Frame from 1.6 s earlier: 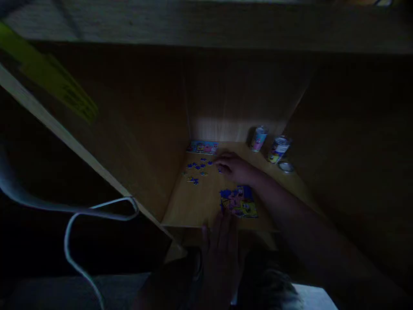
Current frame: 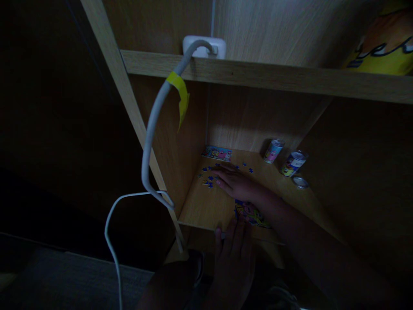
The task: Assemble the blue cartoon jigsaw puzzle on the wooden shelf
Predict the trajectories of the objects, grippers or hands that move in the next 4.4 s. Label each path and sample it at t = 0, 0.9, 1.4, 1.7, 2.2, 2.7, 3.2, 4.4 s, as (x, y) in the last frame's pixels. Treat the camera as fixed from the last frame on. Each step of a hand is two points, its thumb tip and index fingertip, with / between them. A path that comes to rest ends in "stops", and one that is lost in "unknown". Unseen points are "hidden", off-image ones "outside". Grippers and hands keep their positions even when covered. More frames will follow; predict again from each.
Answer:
small blue jigsaw piece: hidden hidden hidden hidden (227, 172) (227, 169) (226, 172) (225, 184)
right hand: (218, 182)/(212, 172) (218, 181)/(212, 172) (227, 177)/(224, 177) (228, 180)/(228, 179) (226, 177)/(223, 170) (228, 168)/(229, 170) (227, 170)/(230, 175) (228, 183)/(228, 185)

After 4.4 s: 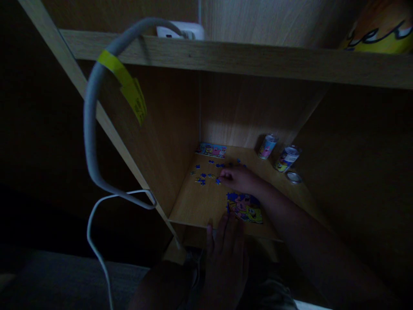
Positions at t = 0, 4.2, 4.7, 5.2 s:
right hand: (220, 180)/(221, 182) (229, 174)/(223, 173) (232, 169)/(227, 170) (232, 168)/(228, 170)

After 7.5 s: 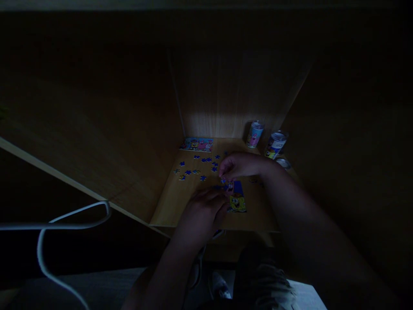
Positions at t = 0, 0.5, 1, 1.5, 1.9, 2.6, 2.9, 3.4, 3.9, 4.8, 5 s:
small blue jigsaw piece: (215, 164) (215, 164) (215, 164) (215, 164) (215, 164) (215, 164) (215, 164) (215, 164) (218, 164) (214, 177) (213, 179)
right hand: (225, 183)/(222, 180) (221, 185)/(220, 181) (222, 185)/(221, 182) (221, 184)/(219, 180) (221, 184)/(221, 181) (223, 166)/(222, 166) (219, 162)/(214, 162) (220, 163)/(213, 163) (219, 164)/(216, 165) (215, 180)/(213, 178) (214, 181)/(212, 180)

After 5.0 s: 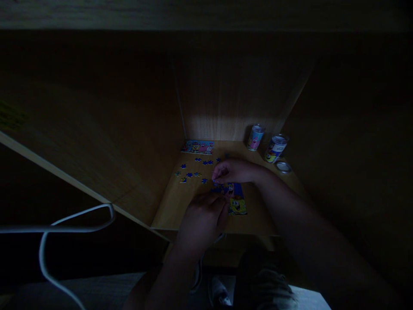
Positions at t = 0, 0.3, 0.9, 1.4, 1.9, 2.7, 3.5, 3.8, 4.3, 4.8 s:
left hand: (226, 205)/(229, 205) (227, 206)/(230, 205) (227, 205)/(229, 204) (227, 205)/(229, 204) (228, 205)/(231, 205) (221, 200)/(220, 200) stops
right hand: (215, 184)/(213, 182) (214, 185)/(213, 183) (212, 182)/(211, 181) (214, 171)/(214, 173) (215, 171)/(216, 174) (222, 162)/(219, 165) (218, 172)/(215, 174) (217, 177)/(216, 175) (217, 177)/(218, 176) (222, 174)/(222, 175)

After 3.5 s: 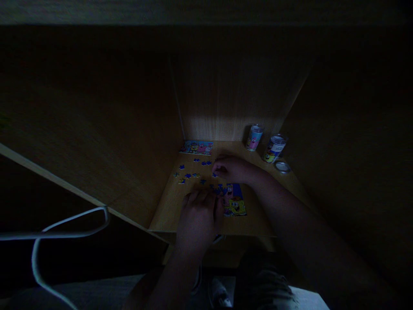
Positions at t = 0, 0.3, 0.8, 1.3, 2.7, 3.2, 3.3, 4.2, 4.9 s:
small blue jigsaw piece: (214, 174) (215, 173) (215, 174) (218, 173) (216, 176) (214, 179) (214, 180) (213, 183) (213, 184)
right hand: (217, 173)/(214, 175) (215, 178)/(215, 176) (215, 178)/(217, 176) (221, 175)/(220, 176) (219, 179)/(219, 177) (215, 182)/(217, 179) (214, 181)/(216, 179) (216, 186)/(212, 185) (215, 187)/(213, 185)

